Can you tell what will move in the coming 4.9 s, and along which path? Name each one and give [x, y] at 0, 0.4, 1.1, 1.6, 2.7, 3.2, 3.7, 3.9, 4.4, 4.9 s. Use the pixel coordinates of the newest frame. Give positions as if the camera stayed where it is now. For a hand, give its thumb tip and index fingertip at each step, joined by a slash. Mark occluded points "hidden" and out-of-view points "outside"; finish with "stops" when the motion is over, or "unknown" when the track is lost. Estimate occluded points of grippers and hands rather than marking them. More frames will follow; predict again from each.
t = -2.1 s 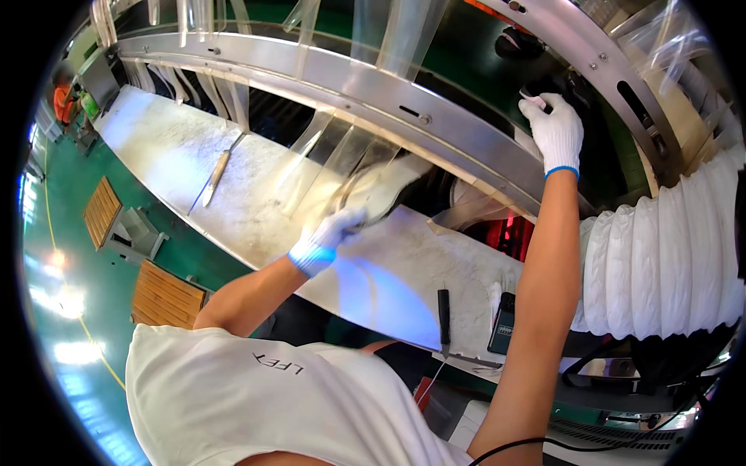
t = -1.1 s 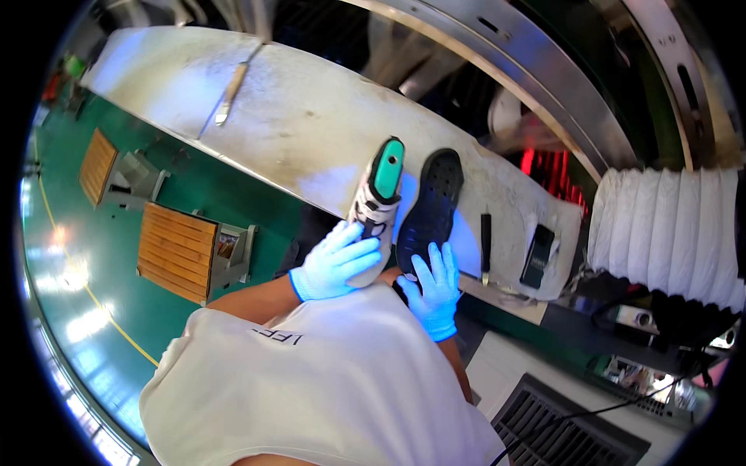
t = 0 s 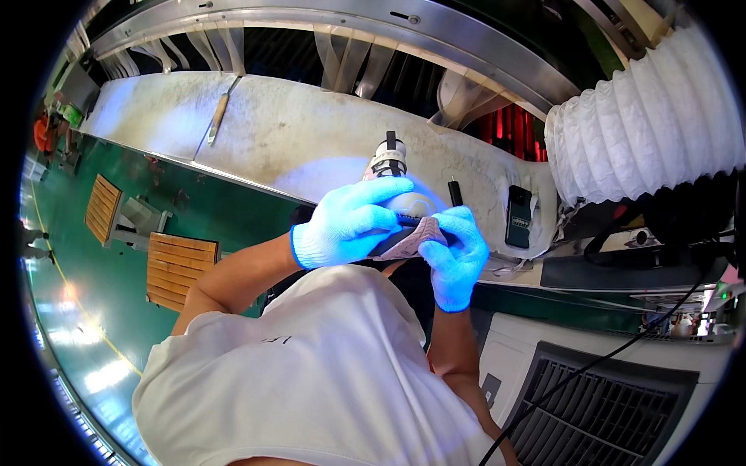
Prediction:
white and pink sneaker upper on a green last: [392, 181] [382, 191] [378, 193] [372, 181] [389, 175] [374, 182] [378, 180] [375, 174] [370, 166] [367, 168]
black shoe sole with pink tread: [408, 238] [390, 253] [391, 252] [376, 254] [366, 223] [363, 227] [365, 229] [360, 222] [347, 207] [350, 203]
left hand: [392, 230]/[396, 218] [394, 266]/[370, 246] [394, 263]/[366, 242] [358, 244]/[370, 224] [360, 228]/[368, 197] [350, 229]/[353, 191] [346, 229]/[352, 191] [340, 223]/[347, 187] [341, 211]/[338, 173] [340, 198]/[341, 163]
right hand: [420, 245]/[431, 219] [386, 262]/[412, 247] [391, 254]/[416, 246] [337, 257]/[377, 213] [336, 223]/[382, 186] [335, 233]/[384, 203] [336, 234]/[381, 204] [334, 226]/[379, 194] [321, 216]/[360, 180] [327, 226]/[370, 189]

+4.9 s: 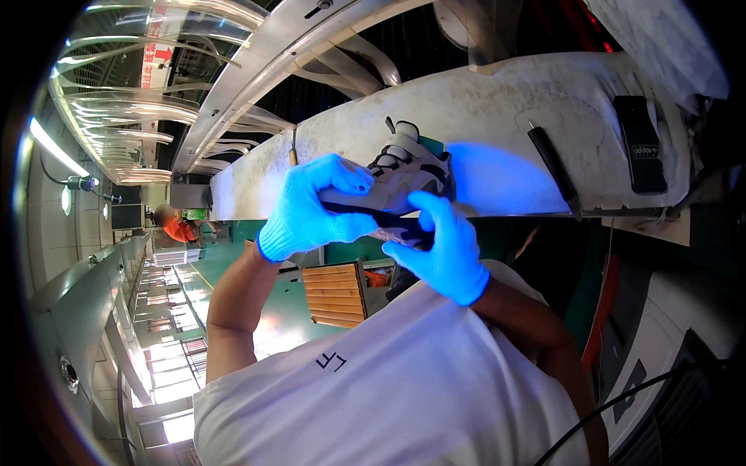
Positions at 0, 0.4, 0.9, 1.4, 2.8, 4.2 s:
white and pink sneaker upper on a green last: [399, 177] [394, 173] [384, 171] [380, 166] [389, 182] [471, 165]
black shoe sole with pink tread: [394, 224] [391, 220] [379, 206] [356, 212] [385, 215] [507, 197]
left hand: [370, 229]/[358, 193] [363, 230]/[351, 195] [345, 210]/[349, 174] [382, 199]/[368, 183] [364, 211]/[371, 174] [469, 264]/[462, 238]
right hand: [389, 250]/[415, 196] [389, 239]/[410, 185] [384, 227]/[397, 162] [367, 223]/[373, 167] [392, 227]/[407, 171] [493, 240]/[522, 183]

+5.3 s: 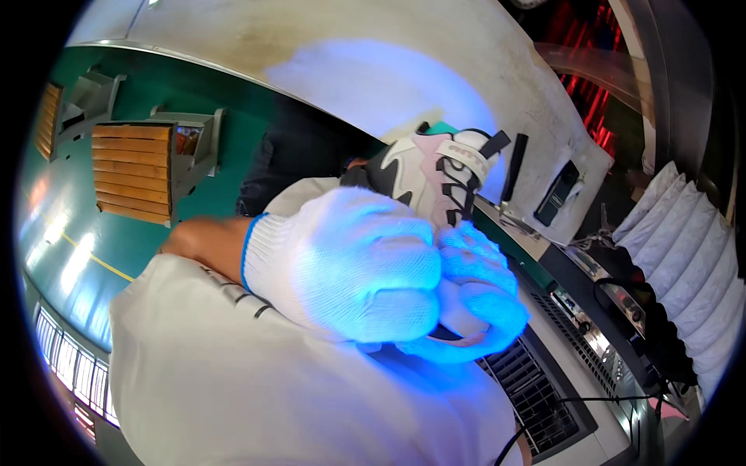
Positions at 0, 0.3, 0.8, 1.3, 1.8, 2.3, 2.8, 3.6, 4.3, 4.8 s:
white and pink sneaker upper on a green last: [434, 186] [451, 189] [445, 190] [448, 204] [452, 177] [461, 121] [451, 114] [459, 109] [464, 121] [444, 52]
black shoe sole with pink tread: [364, 181] [434, 311] [436, 307] [414, 252] [436, 286] [463, 217] [424, 162] [441, 169] [425, 148] [484, 100]
left hand: [384, 342]/[418, 304] [425, 326]/[449, 275] [432, 320]/[443, 284] [393, 253]/[396, 193] [402, 279]/[421, 246] [448, 211]/[480, 190] [383, 159]/[403, 122] [413, 171]/[431, 135] [450, 95]/[463, 84] [449, 99]/[516, 51]
right hand: [398, 342]/[465, 288] [418, 345]/[463, 302] [459, 320]/[467, 300] [404, 316]/[459, 273] [406, 312]/[474, 277] [449, 237]/[500, 201] [430, 193]/[469, 152] [438, 188]/[485, 154] [434, 194]/[489, 156] [532, 84]/[488, 64]

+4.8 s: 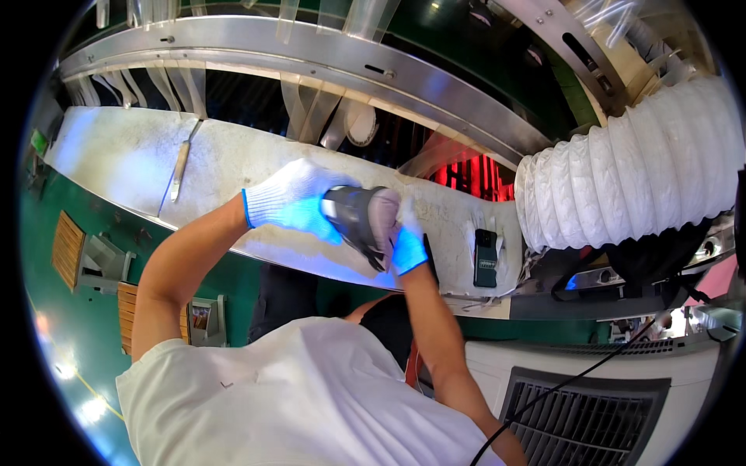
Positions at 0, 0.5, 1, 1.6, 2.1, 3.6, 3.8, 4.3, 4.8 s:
white and pink sneaker upper on a green last: [336, 207] [385, 229] [381, 258] [372, 240] [414, 236] [387, 297] [367, 252] [318, 243] [314, 226]
black shoe sole with pink tread: [373, 224] [417, 230] [414, 263] [409, 240] [438, 235] [417, 311] [361, 299] [318, 277] [312, 273]
black-handled knife: [430, 261] [430, 261] [430, 261] [430, 261] [430, 261] [430, 261] [430, 261] [411, 248] [351, 232]
left hand: [331, 231]/[354, 186] [374, 252]/[369, 210] [361, 281]/[370, 231] [364, 270]/[372, 211] [397, 261]/[390, 223] [381, 320]/[407, 276] [357, 329]/[361, 244] [300, 306]/[293, 219] [310, 295]/[313, 210]
right hand: [411, 194]/[380, 199] [409, 241]/[422, 185] [405, 317]/[424, 216] [412, 283]/[395, 207] [475, 249]/[435, 190] [407, 322]/[426, 286] [404, 293]/[446, 259] [408, 228]/[399, 232] [406, 182]/[380, 218]

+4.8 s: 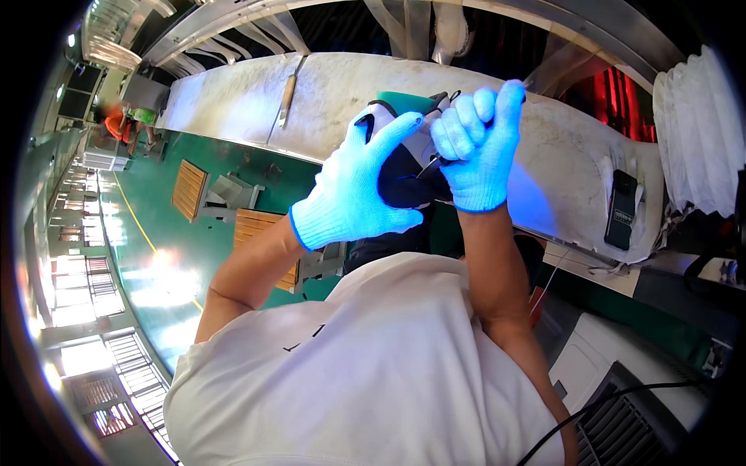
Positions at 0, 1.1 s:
black shoe sole with pink tread: [408, 186] [430, 172]
black-handled knife: [457, 142] [522, 162]
left hand: [406, 213]/[410, 115] [397, 186]/[389, 125]
right hand: [522, 86]/[489, 126] [543, 120]/[527, 147]

